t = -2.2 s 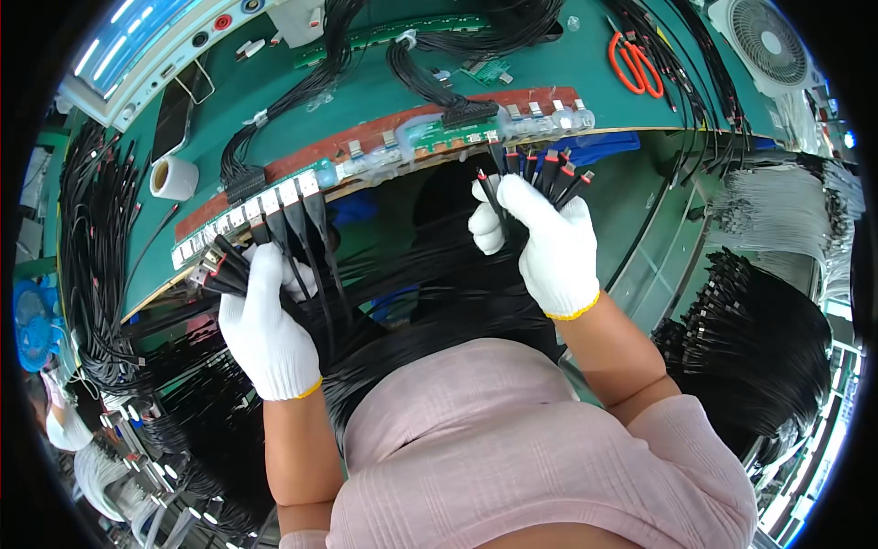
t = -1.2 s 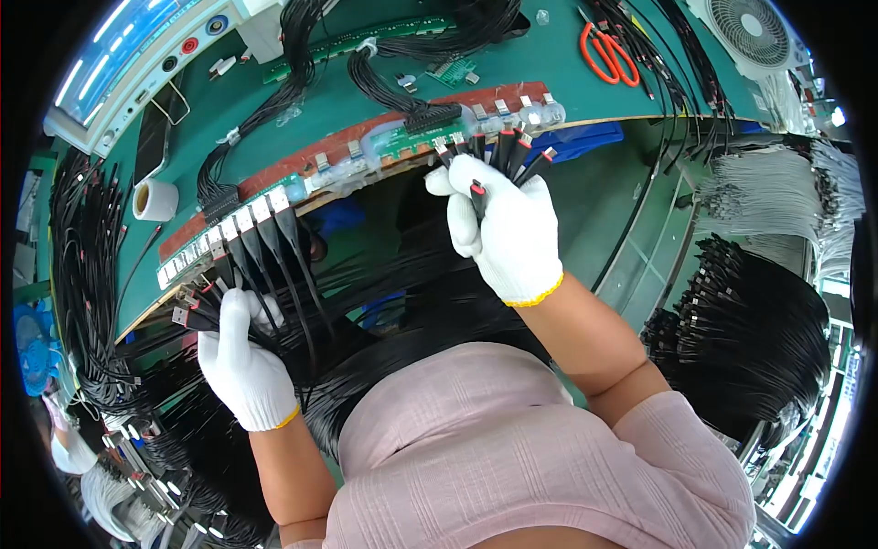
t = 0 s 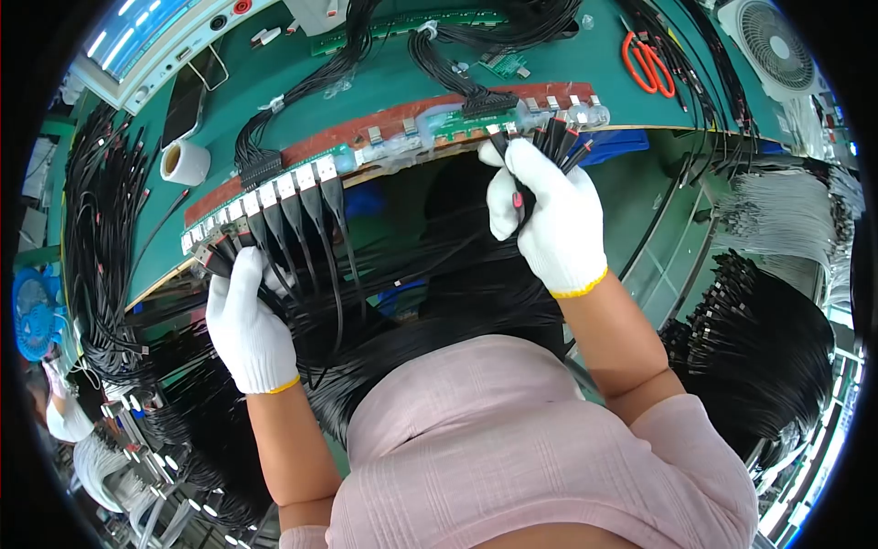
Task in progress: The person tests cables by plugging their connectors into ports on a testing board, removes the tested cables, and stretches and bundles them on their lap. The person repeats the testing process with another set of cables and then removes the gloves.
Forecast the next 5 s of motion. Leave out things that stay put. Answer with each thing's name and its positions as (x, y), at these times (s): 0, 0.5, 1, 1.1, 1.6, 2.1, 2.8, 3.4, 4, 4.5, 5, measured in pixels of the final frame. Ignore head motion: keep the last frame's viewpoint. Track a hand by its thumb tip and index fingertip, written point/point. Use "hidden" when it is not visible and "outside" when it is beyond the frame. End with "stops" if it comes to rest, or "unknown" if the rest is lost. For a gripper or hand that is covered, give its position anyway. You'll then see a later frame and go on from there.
bundle of black USB cables: (405, 332) (425, 319) (404, 331) (403, 333) (403, 330) (397, 334) (403, 328) (404, 323) (404, 325) (415, 319) (415, 322)
left hand: (243, 249)/(251, 253) (238, 241)/(247, 239) (228, 260)/(248, 258) (226, 257)/(246, 252) (212, 264)/(242, 254) (223, 276)/(229, 258) (196, 268)/(236, 261) (200, 257)/(234, 258) (193, 261)/(251, 258) (193, 256)/(233, 245) (190, 255)/(237, 252)
right hand: (523, 147)/(499, 159) (517, 163)/(497, 179) (512, 145)/(490, 164) (513, 142)/(490, 162) (524, 159)/(508, 176) (517, 162)/(488, 173) (505, 156)/(494, 178) (500, 158)/(491, 175) (503, 149)/(484, 167) (523, 153)/(495, 175) (517, 139)/(486, 160)

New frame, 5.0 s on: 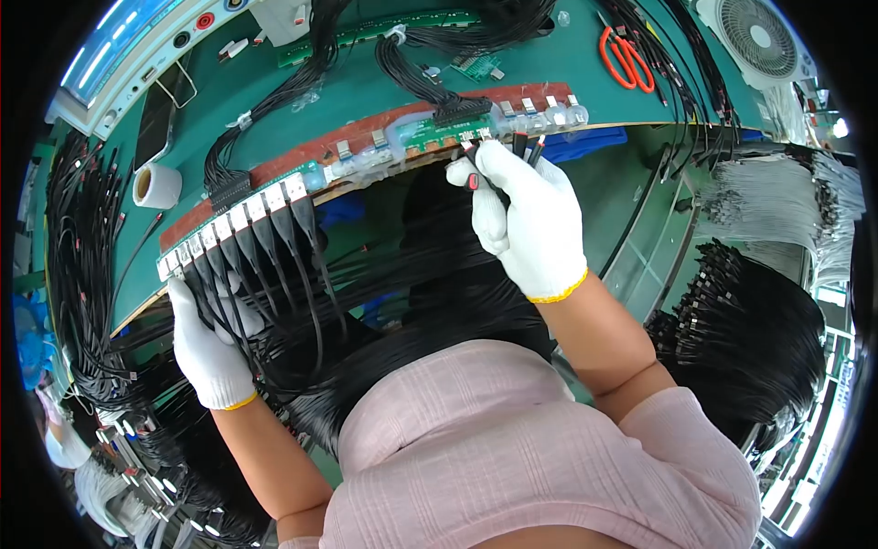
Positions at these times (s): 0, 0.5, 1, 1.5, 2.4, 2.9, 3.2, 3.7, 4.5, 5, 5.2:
bundle of black USB cables: (395, 339) (388, 342) (390, 337) (401, 340) (395, 331) (395, 337) (393, 343) (385, 347) (386, 302) (334, 353) (391, 350)
left hand: (168, 282)/(214, 275) (162, 269)/(203, 254) (136, 273)/(179, 248) (139, 276)/(176, 256) (136, 275)/(171, 265) (146, 279)/(165, 270) (163, 286)/(151, 278) (255, 322)/(296, 302) (349, 311)/(388, 331) (125, 396)/(151, 411) (163, 409)/(175, 413)
right hand: (492, 146)/(460, 169) (507, 155)/(464, 175) (489, 152)/(456, 184) (521, 150)/(502, 172) (486, 138)/(458, 213) (491, 145)/(487, 211) (486, 141)/(467, 198) (481, 185)/(468, 240) (411, 356)/(382, 299) (555, 300)/(533, 277) (614, 245)/(605, 232)

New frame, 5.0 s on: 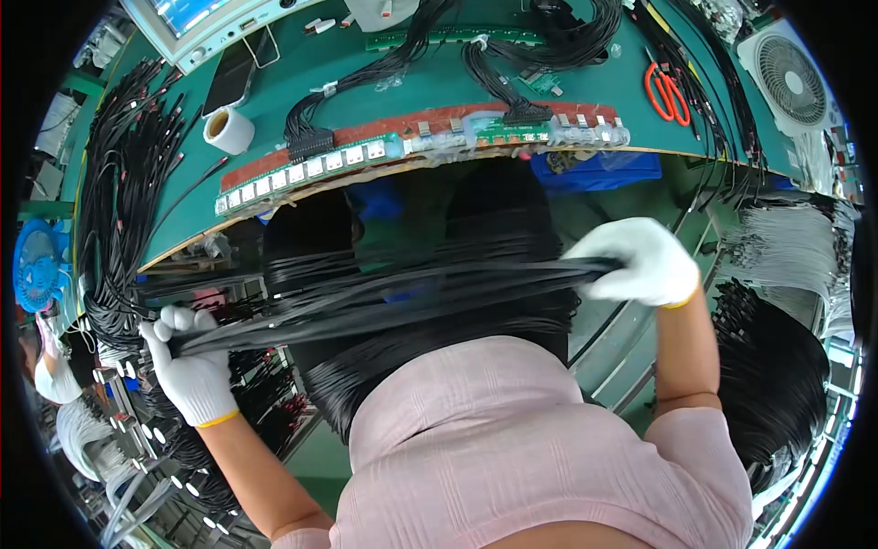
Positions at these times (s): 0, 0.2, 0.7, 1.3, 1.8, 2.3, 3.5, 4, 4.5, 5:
bundle of black USB cables: (391, 299) (430, 320) (409, 337) (409, 337) hidden hidden hidden hidden hidden hidden
bundle of black USB cables: (398, 258) (398, 258) (398, 258) (371, 251) (363, 261) (380, 282) (406, 254) (381, 279) (369, 285) (443, 256)
left hand: (145, 323)/(169, 343) (175, 355)/(186, 361) (277, 301)/(269, 284) (297, 322)/(302, 308) (301, 277)/(315, 249) (313, 290)/(324, 268) (204, 289)/(221, 265) (282, 290)/(305, 242) (272, 293)/(307, 270) (232, 284)/(250, 252)
right hand: (589, 290)/(571, 269) (641, 257)/(635, 246) (486, 248)/(487, 195) (398, 257)/(405, 241) (402, 291)/(391, 254) (415, 287)/(391, 287) (558, 197)/(540, 189) (421, 263)/(396, 258) (421, 231)/(386, 233) (661, 188)/(640, 186)

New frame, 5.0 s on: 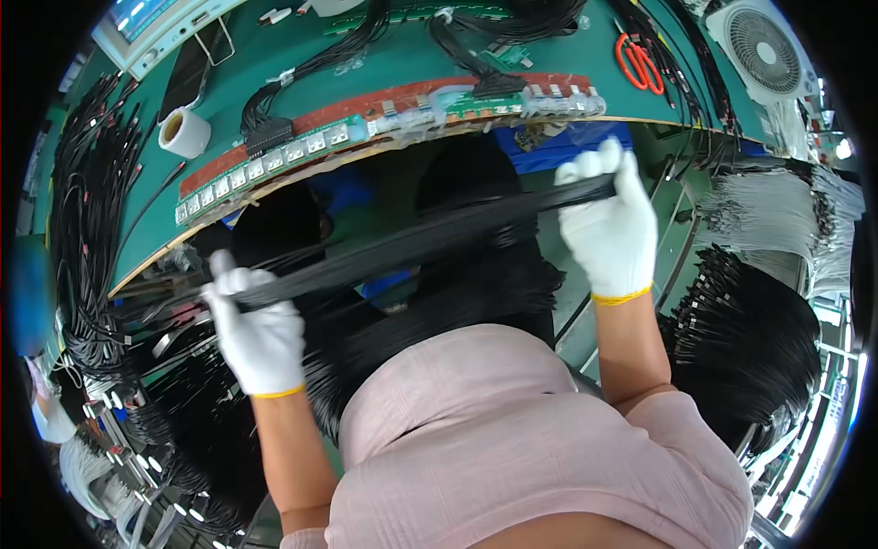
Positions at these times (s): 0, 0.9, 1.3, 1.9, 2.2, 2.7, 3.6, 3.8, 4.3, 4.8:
bundle of black USB cables: (418, 242) (469, 287) (500, 296) (439, 301) (442, 281) (455, 273) (456, 275) (454, 281) (418, 285) (443, 289)
left hand: (200, 296)/(215, 260) (169, 389)/(171, 374) (178, 398)/(181, 385) (327, 211)/(331, 192) (339, 207)/(339, 192) (331, 197)/(343, 194) (328, 187)/(343, 194) (326, 178)/(342, 197) (163, 262)/(174, 259) (301, 201)/(324, 206)
right hand: (643, 155)/(621, 154) (679, 195)/(664, 193) (702, 198)/(688, 187) (514, 153)/(494, 156) (513, 140)/(490, 149) (522, 136)/(508, 147) (528, 134)/(520, 147) (543, 139)/(525, 146) (533, 140)/(513, 157) (538, 136)/(508, 146)

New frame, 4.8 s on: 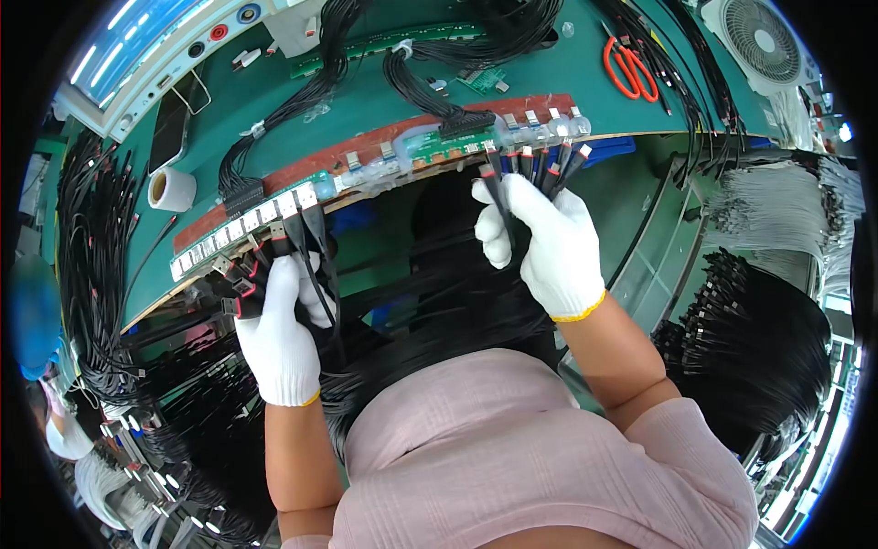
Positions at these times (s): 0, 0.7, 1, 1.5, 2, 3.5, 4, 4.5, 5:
bundle of black USB cables: (418, 340) (413, 337) (406, 342) (409, 343) (404, 350) (403, 348) (422, 340) (427, 348) (502, 315)
left hand: (280, 261)/(304, 261) (271, 246)/(288, 243) (264, 265)/(280, 261) (252, 262)/(270, 259) (246, 279)/(261, 265) (160, 346)/(158, 330) (143, 428)/(146, 407) (145, 439)/(158, 451) (139, 446)/(140, 457)
right hand: (512, 174)/(483, 185) (496, 181)/(479, 189) (506, 167)/(478, 191) (507, 163)/(478, 176) (489, 187)/(471, 205) (544, 158)/(511, 163) (698, 185)/(685, 177) (692, 180)/(675, 175) (680, 176)/(659, 175)

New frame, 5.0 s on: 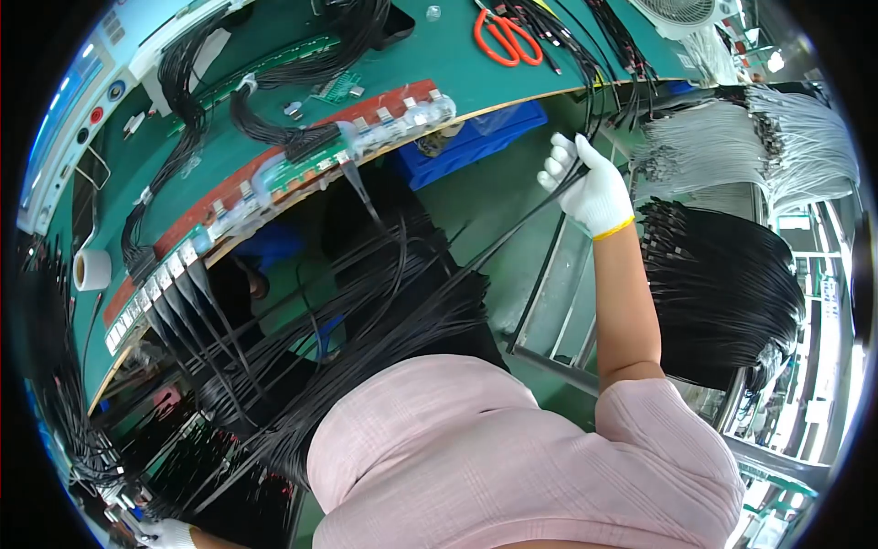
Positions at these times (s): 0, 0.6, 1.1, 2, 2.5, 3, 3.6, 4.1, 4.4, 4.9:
bundle of black USB cables: (405, 323) (296, 388) (300, 376) (287, 385) (286, 393) (302, 379) (303, 389) (309, 380) (315, 368) (305, 380)
left hand: (135, 521)/(140, 531) (150, 357)/(173, 337) (140, 336)/(175, 324) (156, 341)/(200, 335) (132, 326)/(172, 325) (113, 383)/(151, 362) (140, 343)/(167, 349) (100, 353)/(142, 331) (100, 344)/(130, 316) (97, 346)/(135, 323)
right hand: (582, 133)/(558, 138) (359, 178)/(340, 209) (344, 205)/(336, 231) (332, 182)/(328, 207) (365, 193)/(340, 209) (338, 184)/(325, 225) (357, 153)/(332, 196) (341, 167)/(329, 200) (341, 182)/(326, 211) (343, 174)/(324, 204)

